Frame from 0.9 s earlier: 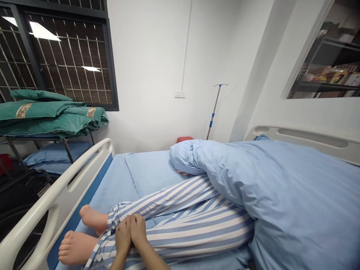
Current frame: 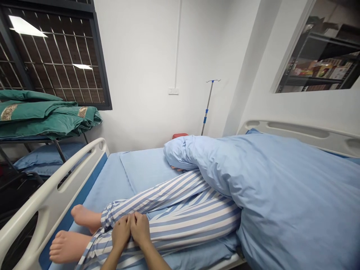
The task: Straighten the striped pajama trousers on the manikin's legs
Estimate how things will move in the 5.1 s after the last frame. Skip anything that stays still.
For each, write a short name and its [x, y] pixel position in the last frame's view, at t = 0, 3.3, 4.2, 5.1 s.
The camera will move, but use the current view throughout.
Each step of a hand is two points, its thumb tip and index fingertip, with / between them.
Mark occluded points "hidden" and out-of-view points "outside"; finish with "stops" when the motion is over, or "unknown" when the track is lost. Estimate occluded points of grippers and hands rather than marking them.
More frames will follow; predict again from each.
blue and white striped pajama trousers: [172, 221] [166, 211] [167, 220] [172, 219]
right hand: [135, 213]/[131, 221] [148, 209]/[146, 211] [153, 206]/[150, 214] [163, 203]/[160, 212]

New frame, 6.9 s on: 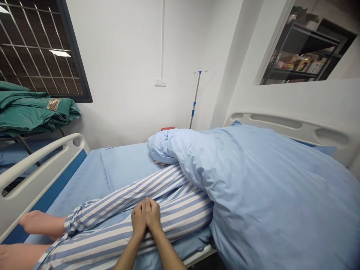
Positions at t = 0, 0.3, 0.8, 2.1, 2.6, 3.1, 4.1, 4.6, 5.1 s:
left hand: [146, 203]/[148, 209] [145, 205]/[148, 207] [150, 206]/[151, 211] [157, 201]/[161, 209] [160, 202]/[162, 210] [167, 195]/[170, 201] [170, 199]/[171, 203] [177, 189]/[180, 197] [176, 195]/[178, 198]
right hand: [128, 204]/[123, 211] [122, 206]/[123, 203] [154, 199]/[151, 208] [161, 192]/[160, 203] [165, 195]/[163, 204] [170, 192]/[169, 201] [173, 192]/[172, 201] [180, 188]/[178, 196] [179, 188]/[178, 198]

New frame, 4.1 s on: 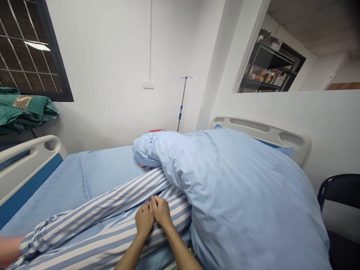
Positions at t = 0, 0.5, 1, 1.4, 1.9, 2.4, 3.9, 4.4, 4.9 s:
blue and white striped pajama trousers: [117, 227] [119, 224] [118, 226] [119, 225] [121, 225] [119, 223] [115, 232] [106, 234] [95, 235]
left hand: [151, 204]/[152, 208] [158, 193]/[161, 201] [157, 199]/[160, 202] [161, 200]/[162, 203] [164, 191]/[168, 197] unknown
right hand: [154, 197]/[153, 206] [161, 192]/[158, 200] [160, 192]/[159, 203] [164, 191]/[163, 201] [168, 189]/[166, 198] [169, 189]/[168, 199] [169, 192]/[171, 199] [114, 215]/[116, 226] [25, 250]/[24, 266]

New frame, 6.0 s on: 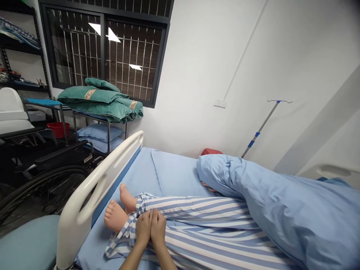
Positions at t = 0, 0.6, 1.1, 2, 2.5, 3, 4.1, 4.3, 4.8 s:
blue and white striped pajama trousers: [192, 233] [198, 236] [199, 234] [200, 234] [202, 233] [205, 231] [206, 236] stops
right hand: [155, 208]/[150, 217] [159, 209]/[154, 218] [164, 208]/[159, 217] [167, 210]/[163, 218] [170, 212]/[164, 220] [174, 210]/[169, 219] [181, 216]/[176, 223] [184, 214]/[178, 222] [189, 214]/[184, 223]

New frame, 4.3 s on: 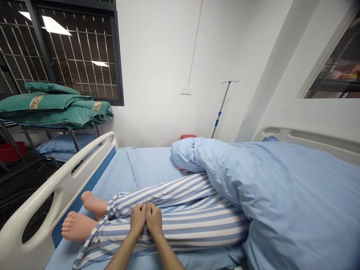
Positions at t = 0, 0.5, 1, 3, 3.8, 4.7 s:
left hand: [145, 203]/[146, 212] [150, 204]/[153, 212] [151, 207]/[153, 210] [163, 211]/[165, 206] [171, 205]/[171, 204] [177, 204]/[179, 209]
right hand: [149, 203]/[145, 211] [153, 201]/[149, 211] [155, 204]/[153, 211] [171, 204]/[168, 213] [176, 201]/[174, 211] [183, 200]/[181, 210]

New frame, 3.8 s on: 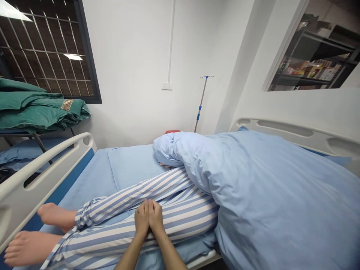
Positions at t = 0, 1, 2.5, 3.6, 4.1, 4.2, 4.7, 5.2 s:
left hand: [147, 204]/[149, 203] [153, 202]/[156, 207] [163, 200]/[165, 204] [169, 203]/[170, 202] [172, 191]/[177, 202] [175, 194]/[179, 201] [176, 199]/[178, 198] [181, 197]/[183, 202]
right hand: [150, 200]/[148, 210] [158, 198]/[156, 208] [167, 197]/[164, 206] [174, 196]/[173, 205] [180, 193]/[179, 203] [180, 193]/[180, 203] [179, 195]/[179, 202] [184, 192]/[183, 203]

